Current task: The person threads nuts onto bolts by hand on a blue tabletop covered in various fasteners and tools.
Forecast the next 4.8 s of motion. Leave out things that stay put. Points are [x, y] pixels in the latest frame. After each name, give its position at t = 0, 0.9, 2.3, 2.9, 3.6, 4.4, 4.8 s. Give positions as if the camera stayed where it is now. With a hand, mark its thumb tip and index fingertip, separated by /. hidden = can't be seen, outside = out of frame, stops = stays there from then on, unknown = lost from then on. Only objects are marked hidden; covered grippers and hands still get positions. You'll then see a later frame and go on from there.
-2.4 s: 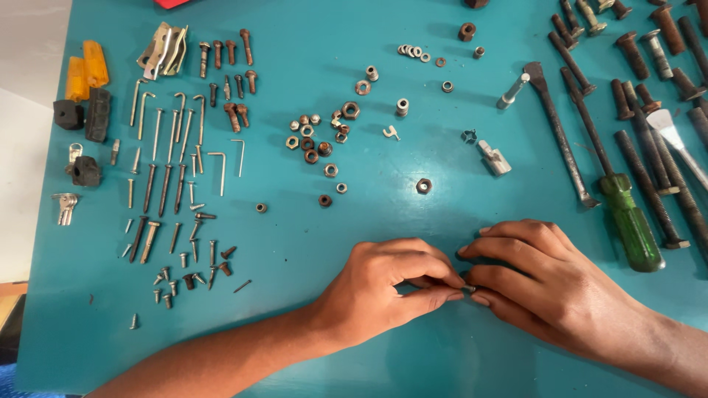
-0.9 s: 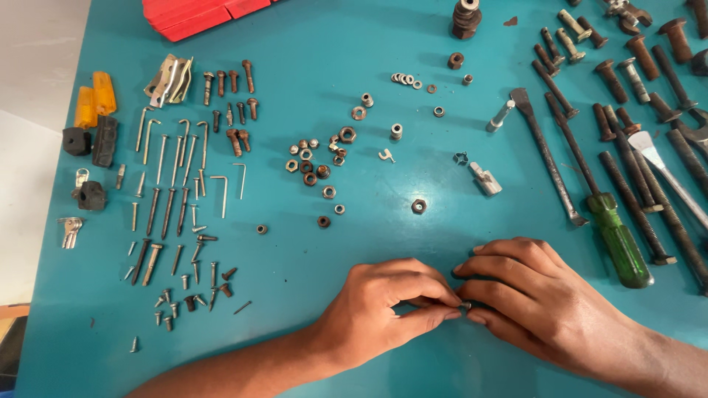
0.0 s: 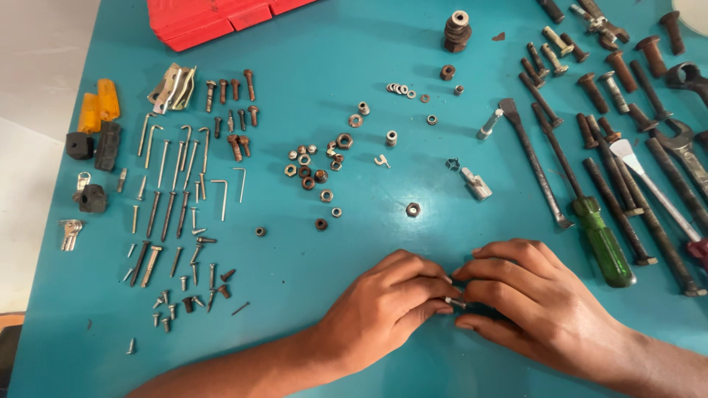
right hand: [465, 324]/[466, 288] [461, 332]/[466, 294] [466, 312]/[465, 283] [468, 309]/[468, 280] [468, 309]/[467, 284] [466, 317]/[468, 282] [467, 311]/[467, 283]

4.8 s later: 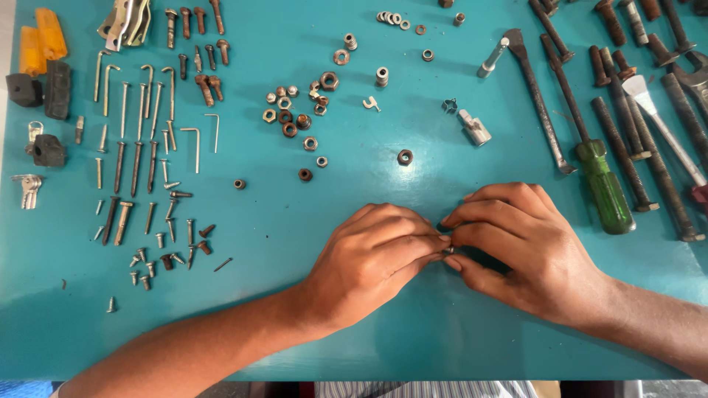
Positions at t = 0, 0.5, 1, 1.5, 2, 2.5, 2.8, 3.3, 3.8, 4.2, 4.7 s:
small silver bolt: [449, 250] [450, 251] [448, 251] [449, 249] [448, 250] [448, 250] [449, 250] [451, 262] [453, 273] [455, 283] [458, 253]
small silver nut: hidden hidden hidden hidden hidden hidden hidden hidden hidden [454, 284] [454, 252]
left hand: [429, 262]/[444, 241] [427, 264]/[442, 244] [430, 263]/[442, 243] [429, 261]/[443, 244] [428, 262]/[439, 245] [428, 264]/[440, 247] [427, 261]/[440, 247] [426, 263]/[440, 246] [430, 264]/[441, 250] [447, 294]/[457, 274] [449, 299]/[438, 223]
right hand: [456, 266]/[456, 237] [451, 276]/[458, 237] [454, 263]/[456, 241] [452, 271]/[457, 237] [451, 270]/[457, 241] [451, 269]/[454, 238] [453, 269]/[454, 237] [450, 275]/[453, 236] [462, 257]/[455, 238] [458, 281]/[451, 255] [462, 273]/[465, 247]

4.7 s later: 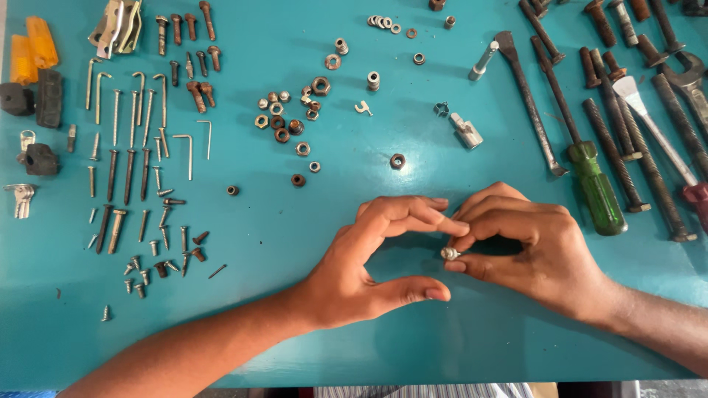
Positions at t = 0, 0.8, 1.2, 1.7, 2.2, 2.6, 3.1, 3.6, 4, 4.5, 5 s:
small silver bolt: [452, 254] [457, 239] [455, 241] [446, 253] [418, 234] [406, 219] stops
small silver nut: [448, 253] [452, 237] [450, 239] [432, 230] [414, 221] [399, 214] stops
long dark bolt: [542, 30] [542, 30] [542, 30] [542, 30] [542, 30] [548, 38] [559, 48] [558, 49] [557, 49] [563, 55] [527, 108]
left hand: [443, 300]/[431, 225] [392, 224]/[426, 188] [402, 243]/[428, 199] [430, 270]/[447, 256] [408, 240]/[413, 228] [242, 124]/[255, 112] [236, 121]/[261, 95] [253, 115]/[270, 90] [257, 111]/[272, 86] [288, 117]/[297, 97] [306, 132]/[305, 122]
right hand: [457, 274]/[460, 248] [463, 259]/[465, 239] [464, 260]/[465, 240] [452, 261]/[451, 243] [575, 74]/[561, 50] [576, 81]/[551, 65] [585, 84]/[579, 71] [614, 45]/[603, 33] [600, 75]/[591, 57] [573, 98]/[566, 84] [626, 68]/[616, 58]

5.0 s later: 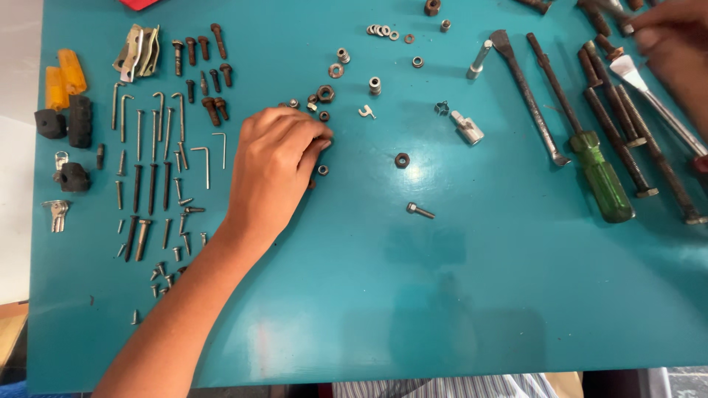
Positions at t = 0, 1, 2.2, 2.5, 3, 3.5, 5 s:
long dark bolt: [533, 108] [459, 224] [448, 223] [452, 229] [450, 227] [450, 223] [449, 210]
left hand: [326, 142]/[325, 133] [398, 234]/[407, 207] [398, 228]/[401, 209] [404, 232]/[407, 213] [401, 230]/[404, 211] stops
right hand: [630, 64]/[619, 55] [538, 257]/[517, 240] [500, 243]/[488, 220] [488, 254]/[466, 214] [479, 252]/[466, 214] [482, 249]/[487, 213] [488, 226]/[488, 200]

